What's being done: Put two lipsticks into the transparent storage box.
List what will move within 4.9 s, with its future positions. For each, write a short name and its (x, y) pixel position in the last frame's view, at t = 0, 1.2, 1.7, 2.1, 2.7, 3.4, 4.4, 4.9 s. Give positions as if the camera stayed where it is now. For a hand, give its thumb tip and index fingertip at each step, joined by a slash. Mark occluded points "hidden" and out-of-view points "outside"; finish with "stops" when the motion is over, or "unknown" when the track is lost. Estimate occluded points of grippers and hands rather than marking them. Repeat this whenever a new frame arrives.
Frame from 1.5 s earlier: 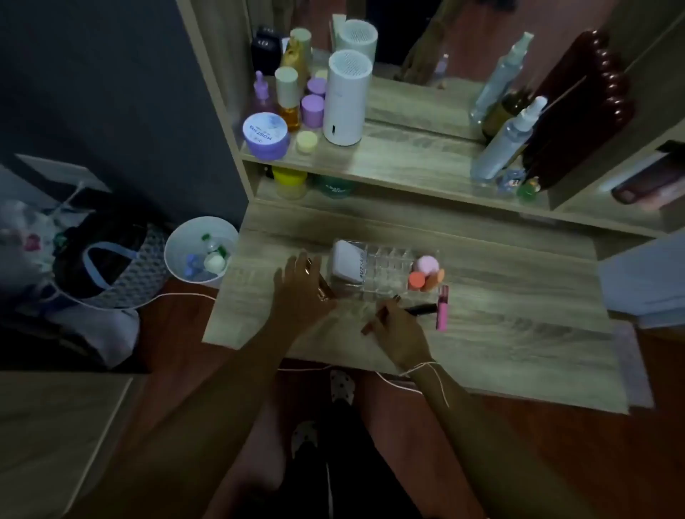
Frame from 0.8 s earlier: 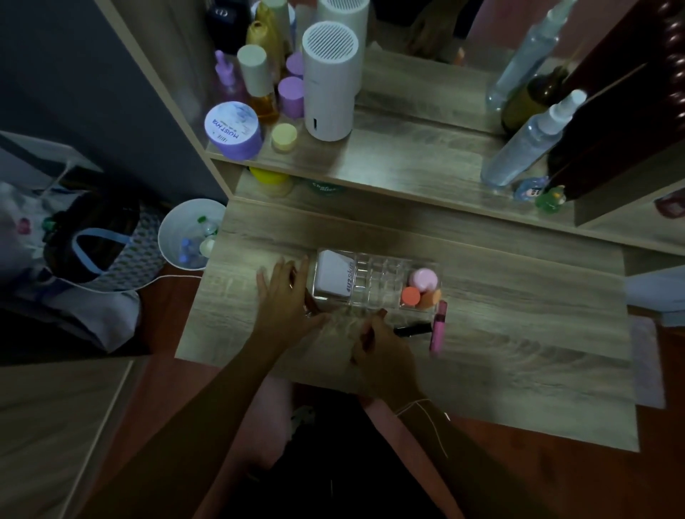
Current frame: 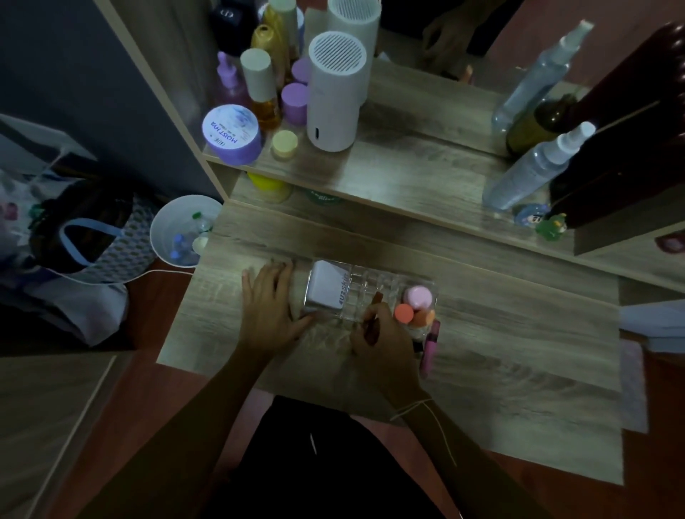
brown lipstick tube: (374, 315) (368, 303) (379, 283) (399, 282) (383, 279) stops
brown lipstick tube with shiny cap: hidden (283, 272) (288, 236) (342, 254) (354, 272) stops
left hand: (320, 307)/(289, 266) (287, 273)/(273, 274) (295, 243)/(284, 221) (352, 261)/(349, 243) (356, 277)/(358, 263) (356, 278)/(357, 260) (340, 288)/(332, 265) (251, 322)/(248, 307)
right hand: (357, 332)/(362, 327) (354, 315)/(371, 276) (368, 291)/(393, 251) (384, 275)/(390, 266) (378, 284)/(379, 275) (370, 287)/(379, 270) (374, 295)/(385, 273) (378, 365)/(383, 352)

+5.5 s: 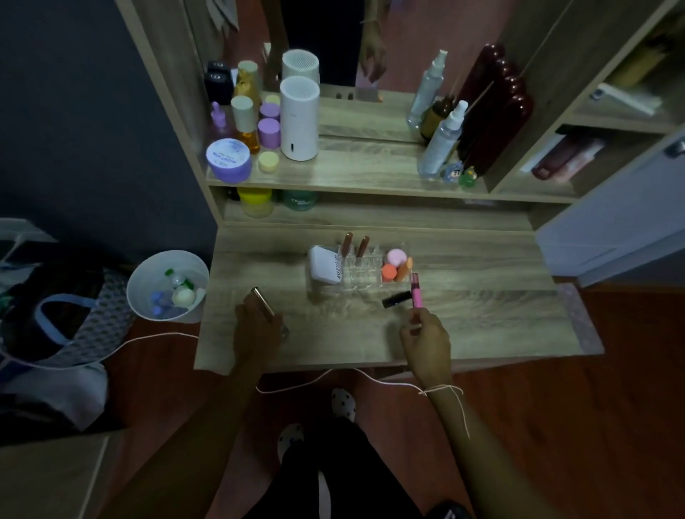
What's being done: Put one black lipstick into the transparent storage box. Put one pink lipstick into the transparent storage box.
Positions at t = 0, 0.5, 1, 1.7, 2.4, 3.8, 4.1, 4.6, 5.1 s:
slim gold lip gloss tube: (268, 308) (272, 298) (309, 275) (347, 248) (350, 252) stops
black lipstick: (397, 300) (396, 294) (369, 300) (396, 240) (376, 246) stops
pink lipstick: (416, 293) (416, 293) (416, 293) (416, 293) (416, 293) (416, 293) (420, 288) (402, 278) (374, 259)
left hand: (281, 316)/(258, 302) (285, 302)/(264, 292) (322, 279)/(300, 250) (353, 252)/(344, 235) (359, 254)/(354, 241) (381, 323)/(376, 298) (380, 326)/(368, 292) (361, 324)/(346, 294) (346, 322)/(328, 297)
right hand: (405, 330)/(407, 317) (398, 308)/(391, 291) (365, 303)/(362, 294) (390, 248)/(394, 240) (373, 255)/(376, 246) (423, 281)/(426, 274) (417, 295)/(423, 295) (392, 289)/(400, 280) (369, 265)/(373, 260)

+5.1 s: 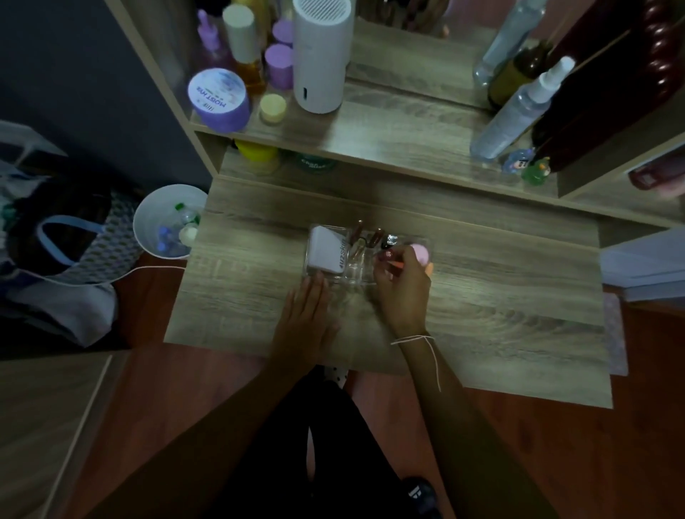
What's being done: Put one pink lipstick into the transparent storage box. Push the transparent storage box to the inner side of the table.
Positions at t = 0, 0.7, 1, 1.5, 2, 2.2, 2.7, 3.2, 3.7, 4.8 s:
brown lipstick tube: (376, 238) (376, 238) (376, 238) (376, 238) (376, 238) (376, 238) (376, 238) (376, 238) (411, 232) (529, 240)
brown lipstick tube with shiny cap: (356, 231) (356, 231) (356, 231) (356, 231) (356, 231) (356, 231) (356, 231) (356, 231) (392, 225) (517, 232)
slim gold lip gloss tube: (355, 251) (355, 251) (355, 251) (355, 251) (355, 251) (355, 251) (355, 251) (355, 251) (390, 243) (508, 248)
black lipstick: (391, 241) (391, 241) (391, 241) (391, 241) (391, 241) (391, 241) (391, 241) (391, 241) (424, 239) (540, 247)
pink lipstick: (385, 258) (376, 253) (374, 252) (375, 247) (375, 247) (375, 247) (375, 247) (375, 247) (409, 246) (523, 253)
transparent storage box: (367, 258) (367, 258) (367, 258) (367, 258) (367, 258) (367, 258) (367, 258) (369, 256) (400, 253) (514, 257)
left hand: (338, 323)/(324, 287) (336, 319)/(321, 280) (335, 321)/(322, 282) (357, 297)/(343, 253) (367, 278)/(348, 238) (366, 280)/(345, 235) (324, 296)/(298, 263) (327, 308)/(303, 271) (357, 308)/(336, 268) (468, 305)/(459, 263)
right hand: (378, 263)/(384, 257) (372, 264)/(375, 254) (369, 262)/(375, 258) (406, 265)/(418, 239) (394, 282)/(436, 251) (394, 285)/(437, 251) (391, 318)/(431, 290) (384, 319)/(416, 288) (415, 313)/(449, 285) (529, 307)/(559, 290)

